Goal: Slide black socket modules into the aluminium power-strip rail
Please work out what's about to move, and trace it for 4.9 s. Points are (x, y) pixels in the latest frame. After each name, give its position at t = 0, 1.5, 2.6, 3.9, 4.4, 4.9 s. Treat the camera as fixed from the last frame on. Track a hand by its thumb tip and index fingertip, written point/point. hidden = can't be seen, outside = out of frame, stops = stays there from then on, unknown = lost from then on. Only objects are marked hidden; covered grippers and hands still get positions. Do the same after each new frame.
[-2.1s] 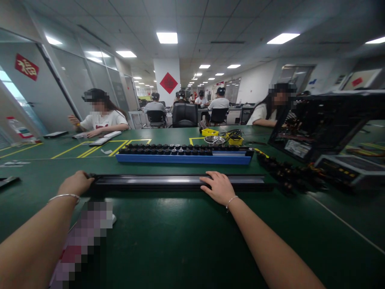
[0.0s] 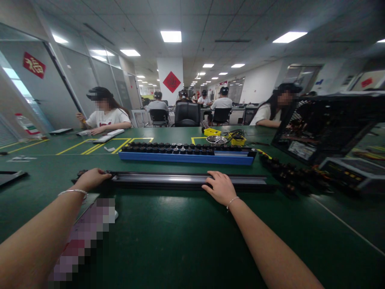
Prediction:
black socket module: (112, 174) (121, 174) (129, 175) (133, 175) stops
left hand: (111, 174)/(107, 180) (122, 175)/(116, 178) (129, 176)/(122, 179) (126, 180)/(127, 175) (128, 180)/(128, 175) (130, 180)/(129, 175)

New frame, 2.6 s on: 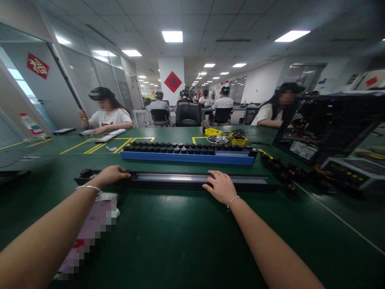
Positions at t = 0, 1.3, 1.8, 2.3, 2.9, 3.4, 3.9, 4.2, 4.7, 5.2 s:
black socket module: (131, 174) (134, 174) (136, 175) (137, 175) (142, 175) (142, 175) (144, 175) (145, 175) (147, 175) (149, 175)
left hand: (131, 176)/(124, 178) (128, 179)/(129, 174) (130, 179)/(130, 175) (131, 179)/(131, 174) (138, 178)/(138, 176) (137, 178)/(139, 177) (139, 179)/(140, 176) (140, 178)/(142, 176) (142, 178)/(144, 175) (144, 178)/(146, 176)

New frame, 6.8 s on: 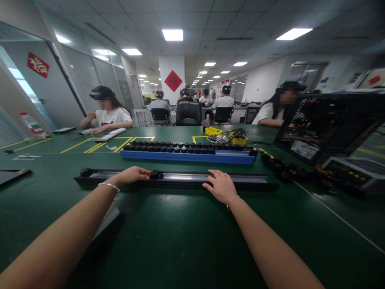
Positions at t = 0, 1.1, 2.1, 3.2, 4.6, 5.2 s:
black socket module: (155, 174) (158, 175) (162, 174) (163, 174) (167, 175) (167, 175)
left hand: (149, 179)/(153, 175) (149, 181)/(157, 175) (149, 181)/(161, 175) (164, 179)/(161, 179) (167, 175)/(163, 174) (168, 176)/(165, 175)

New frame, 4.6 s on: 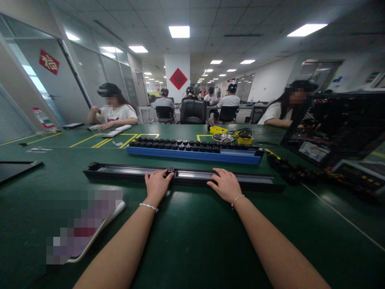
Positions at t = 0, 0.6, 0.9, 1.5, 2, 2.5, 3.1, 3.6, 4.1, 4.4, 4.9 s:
black socket module: (171, 172) (172, 171) (174, 172) (176, 172) (178, 172) (180, 172) (181, 173) (183, 173) (185, 173) (186, 173) (189, 173)
left hand: (172, 172)/(168, 171) (173, 173)/(170, 172) (174, 173)/(172, 172) (176, 175)/(174, 172) (178, 176)/(175, 172) (180, 177)/(177, 172) (181, 177)/(176, 172) (183, 178)/(179, 172) (182, 178)/(180, 173) (183, 178)/(181, 173) (184, 178)/(184, 173)
right hand: (208, 182)/(212, 181) (208, 182)/(212, 181) (208, 182)/(212, 181) (208, 182)/(212, 181) (208, 182)/(212, 181) (208, 182)/(212, 181) (208, 182)/(212, 181) (208, 182)/(212, 181) (208, 182)/(211, 180) (205, 184)/(203, 177) (198, 188)/(193, 176)

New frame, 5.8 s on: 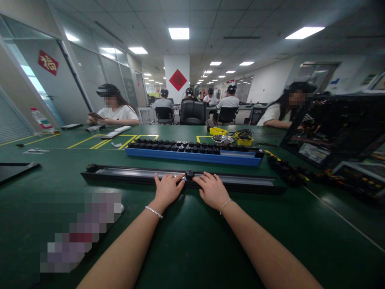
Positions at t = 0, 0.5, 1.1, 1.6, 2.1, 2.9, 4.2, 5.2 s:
black socket module: (190, 175) (191, 175) (193, 175) (194, 175) (195, 175) (198, 175) (203, 176) (207, 176)
right hand: (201, 189)/(193, 179) (201, 188)/(194, 179) (203, 187)/(195, 179) (202, 187)/(196, 180) (202, 187)/(198, 180) (204, 186)/(200, 181) (203, 179)/(206, 171) (204, 175)/(206, 173)

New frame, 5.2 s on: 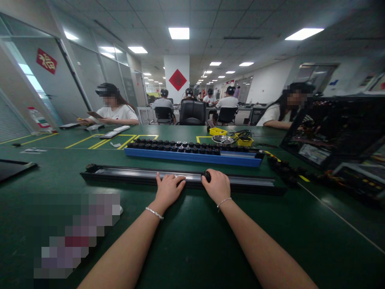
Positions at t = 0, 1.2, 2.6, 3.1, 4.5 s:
black socket module: (207, 177) (212, 176) (216, 176) (219, 176) (230, 176)
right hand: (204, 176)/(206, 174) (211, 177)/(212, 176) (214, 176)/(216, 172) (216, 176)/(219, 172) (227, 177)/(229, 170)

